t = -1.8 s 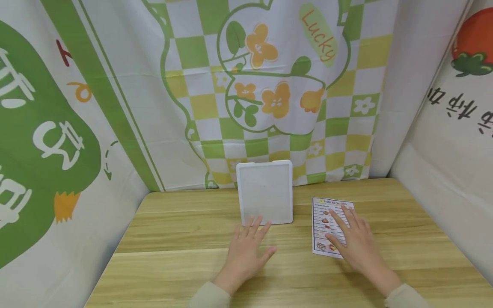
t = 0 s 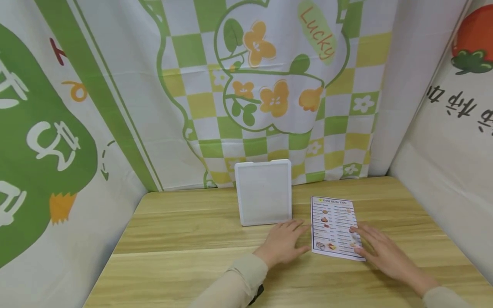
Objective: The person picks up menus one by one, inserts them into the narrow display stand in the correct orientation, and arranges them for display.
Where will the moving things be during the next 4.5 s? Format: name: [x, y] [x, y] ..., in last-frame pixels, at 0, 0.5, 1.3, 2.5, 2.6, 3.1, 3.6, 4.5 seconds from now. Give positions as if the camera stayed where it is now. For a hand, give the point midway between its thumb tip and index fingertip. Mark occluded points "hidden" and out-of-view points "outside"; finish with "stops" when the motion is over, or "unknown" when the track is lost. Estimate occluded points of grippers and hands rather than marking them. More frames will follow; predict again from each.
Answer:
left hand: [303, 233] [309, 234] [313, 237] [312, 237] [313, 237] [313, 235] [306, 225] [307, 223]
right hand: [343, 236] [343, 237] [343, 242] [342, 231] [343, 228] [348, 225] [350, 225] [354, 226]

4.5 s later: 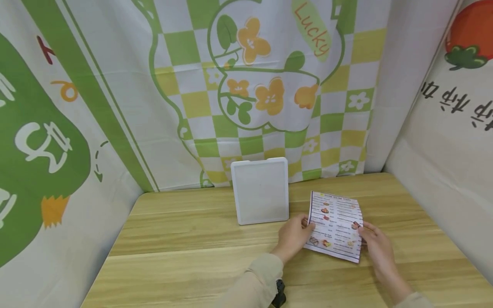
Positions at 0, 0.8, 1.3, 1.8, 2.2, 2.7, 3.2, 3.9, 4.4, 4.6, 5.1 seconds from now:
printed dim sum menu sheet: [335, 225] [329, 221] [318, 226] [302, 218] [289, 213] [278, 197] [271, 184] [262, 159] [256, 140] [255, 136] [252, 126]
left hand: [304, 221] [297, 221] [284, 224] [267, 223] [256, 222] [245, 214] [238, 198] [231, 173] [227, 158] [226, 152] [225, 144]
right hand: [351, 223] [347, 227] [334, 227] [318, 223] [307, 216] [297, 203] [290, 187] [279, 161] [274, 148] [274, 143] [272, 133]

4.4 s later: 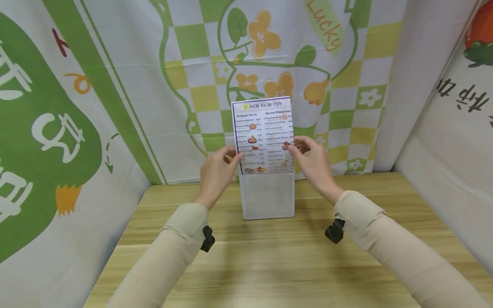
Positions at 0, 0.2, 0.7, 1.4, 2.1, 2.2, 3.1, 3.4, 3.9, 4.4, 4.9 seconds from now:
printed dim sum menu sheet: [263, 136] [263, 132] [260, 121] [260, 117] [259, 119] [257, 119] [259, 134] [260, 138] [263, 147] [263, 156] [265, 161]
left hand: [235, 154] [234, 147] [233, 139] [232, 134] [231, 136] [231, 137] [233, 148] [233, 147] [236, 151] stops
right hand: [282, 144] [282, 139] [281, 129] [279, 122] [277, 123] [276, 123] [276, 135] [276, 141] [277, 138] [276, 144] [276, 140]

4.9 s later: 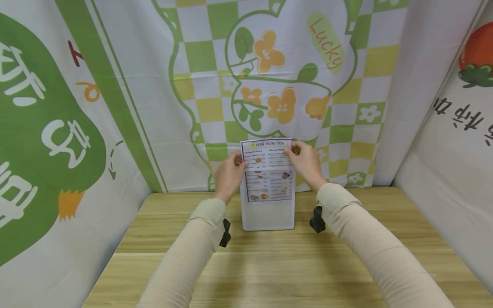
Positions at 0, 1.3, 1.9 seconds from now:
printed dim sum menu sheet: [267, 171] [268, 193] [268, 197]
left hand: [240, 158] [239, 164] [239, 168]
right hand: [278, 151] [279, 162] [278, 166]

